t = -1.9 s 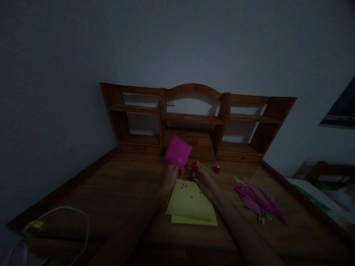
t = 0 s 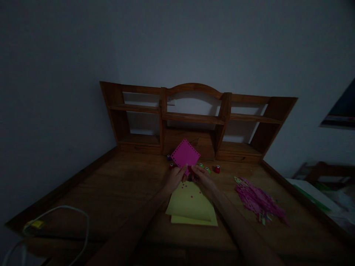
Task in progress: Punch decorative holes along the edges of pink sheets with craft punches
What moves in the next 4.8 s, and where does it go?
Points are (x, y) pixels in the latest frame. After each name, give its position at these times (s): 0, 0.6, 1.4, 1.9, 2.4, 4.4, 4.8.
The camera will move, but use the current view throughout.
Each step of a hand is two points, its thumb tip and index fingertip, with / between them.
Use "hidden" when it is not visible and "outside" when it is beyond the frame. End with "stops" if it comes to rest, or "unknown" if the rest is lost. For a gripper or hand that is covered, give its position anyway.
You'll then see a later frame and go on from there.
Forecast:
left hand: (187, 165)/(186, 179) (188, 166)/(186, 179) (188, 166)/(186, 179) (188, 167)/(189, 181) (190, 165)/(193, 165) (183, 159)/(189, 164) (181, 159)/(190, 163)
right hand: (193, 167)/(191, 171) (192, 168)/(191, 172) (192, 169)/(191, 171) (192, 168)/(193, 173) (194, 168)/(193, 168) (196, 162)/(188, 168) (199, 161)/(190, 169)

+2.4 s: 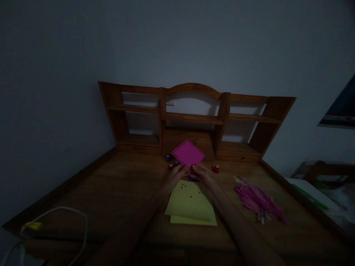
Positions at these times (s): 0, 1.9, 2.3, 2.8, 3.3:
pink sheet with punched edges: (188, 155) (181, 156) (179, 156) (178, 156) (172, 155)
left hand: (190, 165)/(192, 165) (182, 159)/(189, 164) (180, 159)/(189, 163) (180, 158)/(187, 162) (174, 157)/(182, 159)
right hand: (193, 168)/(192, 168) (195, 162)/(187, 168) (199, 161)/(189, 169) (193, 164)/(187, 168) (195, 164)/(191, 169)

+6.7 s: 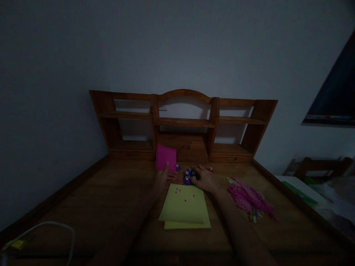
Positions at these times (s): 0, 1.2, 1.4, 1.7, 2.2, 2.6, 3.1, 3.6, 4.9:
pink sheet with punched edges: (166, 159) (169, 159) (171, 159) (171, 157) (171, 158) (172, 158) (173, 158) (175, 158) (179, 162)
purple craft punch: (194, 174) (194, 174) (194, 174) (194, 174) (196, 166) (195, 166) (188, 170) (186, 171) (185, 174)
left hand: (168, 162)/(175, 171) (174, 168)/(175, 172) (174, 168)/(175, 172) (174, 168)/(174, 173) (175, 167)/(175, 173) (176, 167)/(175, 174) (177, 167)/(176, 174) (177, 168)/(177, 175) (181, 173)/(179, 180)
right hand: (191, 178)/(192, 168) (195, 176)/(194, 171) (197, 177)/(195, 171) (198, 177)/(195, 172) (196, 166)/(196, 166) (195, 167)/(194, 165) (189, 173)/(189, 170) (185, 176)/(188, 172) (186, 178)/(186, 173)

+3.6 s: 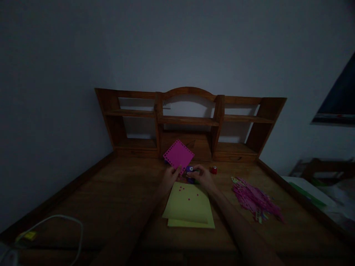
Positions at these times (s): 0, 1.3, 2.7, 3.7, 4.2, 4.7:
pink sheet with punched edges: (179, 157) (183, 160) stops
left hand: (182, 167)/(181, 174) (185, 172)/(183, 178) (187, 174)/(185, 177) (188, 175)/(185, 178) (188, 175)/(186, 178) (186, 171)/(187, 169)
right hand: (189, 175)/(192, 171) (190, 177)/(190, 171) (191, 173)/(190, 174) (191, 175)/(190, 174) (190, 174)/(190, 175) (190, 175)/(191, 178)

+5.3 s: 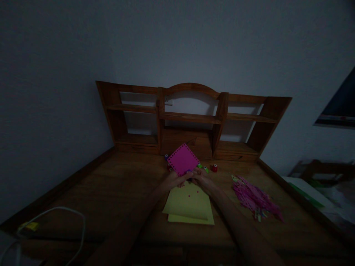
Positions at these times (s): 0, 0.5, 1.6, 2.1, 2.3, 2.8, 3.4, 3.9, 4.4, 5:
pink sheet with punched edges: (184, 160) (184, 160) (184, 160) (182, 158) (179, 156) (177, 154) (183, 155) stops
left hand: (191, 174)/(189, 179) (191, 174)/(190, 176) (191, 172)/(190, 175) (184, 164)/(186, 174) (181, 162)/(184, 171) (181, 161)/(185, 168) (184, 163)/(183, 173) (181, 162)/(181, 170) (182, 163)/(180, 168) (183, 165)/(181, 169)
right hand: (189, 174)/(191, 176) (188, 174)/(188, 175) (189, 173)/(189, 176) (190, 168)/(187, 175) (190, 166)/(187, 175) (195, 162)/(191, 173) (193, 164)/(191, 171) (190, 169)/(189, 171) (189, 173)/(188, 169) (189, 171)/(188, 170)

